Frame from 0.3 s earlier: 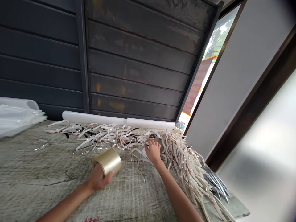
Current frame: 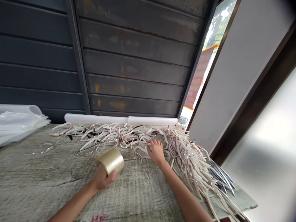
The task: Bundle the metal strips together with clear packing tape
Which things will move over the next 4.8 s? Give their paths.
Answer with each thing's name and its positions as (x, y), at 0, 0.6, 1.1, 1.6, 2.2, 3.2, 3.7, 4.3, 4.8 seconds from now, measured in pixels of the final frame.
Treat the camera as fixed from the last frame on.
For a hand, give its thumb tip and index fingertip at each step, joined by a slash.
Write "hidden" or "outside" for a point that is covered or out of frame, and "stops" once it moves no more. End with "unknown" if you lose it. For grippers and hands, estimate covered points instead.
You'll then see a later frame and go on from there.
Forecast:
small bundle of white metal strips: hidden hidden hidden (132, 146) (126, 192) (131, 186) (129, 188) (129, 187) (131, 183)
right hand: (147, 146)/(149, 143) (137, 153)/(137, 154) (127, 148)/(129, 144) (127, 143)/(129, 140) (129, 207)/(134, 196) (137, 183)/(137, 184) (132, 194)/(131, 191) (130, 201)/(132, 195) (133, 194)/(133, 188)

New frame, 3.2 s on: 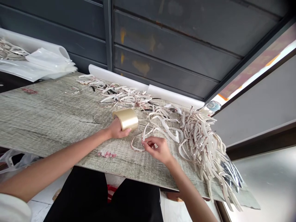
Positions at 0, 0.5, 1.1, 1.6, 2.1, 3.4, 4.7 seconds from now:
small bundle of white metal strips: (138, 142) (136, 143) (135, 143) (138, 140) (139, 141) (143, 137) (143, 132)
right hand: (145, 143)/(144, 143) (138, 148)/(137, 146) (134, 152)/(137, 149) (138, 149)/(139, 145) (142, 143)/(140, 142) (142, 142)/(143, 133) (145, 139)/(144, 136)

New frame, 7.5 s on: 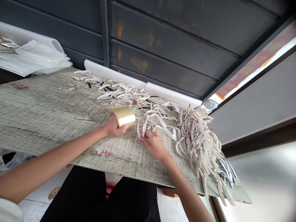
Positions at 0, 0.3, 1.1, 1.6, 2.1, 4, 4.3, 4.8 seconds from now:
small bundle of white metal strips: (142, 129) (142, 130) (142, 129) (141, 130) (141, 130) (144, 134) (140, 134) (105, 184)
right hand: (141, 139)/(143, 139) (141, 138)/(143, 139) (141, 138)/(143, 139) (141, 138)/(143, 139) (141, 138)/(143, 139) (151, 133)/(151, 122) (139, 141)/(140, 137) (93, 221)/(90, 211)

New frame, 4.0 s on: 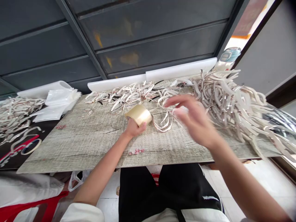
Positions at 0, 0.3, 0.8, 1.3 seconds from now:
roll of clear packing tape: (139, 115) (138, 115) (138, 115) (159, 160)
small bundle of white metal strips: (162, 123) (160, 124) (149, 175) hidden
left hand: (145, 123)/(146, 118) (146, 123)/(146, 119) (143, 119)/(143, 114) (170, 188)/(172, 177)
right hand: (167, 119)/(163, 109) (161, 131)/(161, 127) (152, 204)/(146, 198) (158, 177)/(152, 176)

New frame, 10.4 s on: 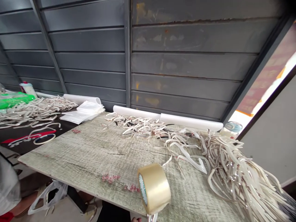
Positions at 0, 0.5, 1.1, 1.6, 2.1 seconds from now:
roll of clear packing tape: (154, 188) (154, 188) (154, 188) (154, 188) (150, 182)

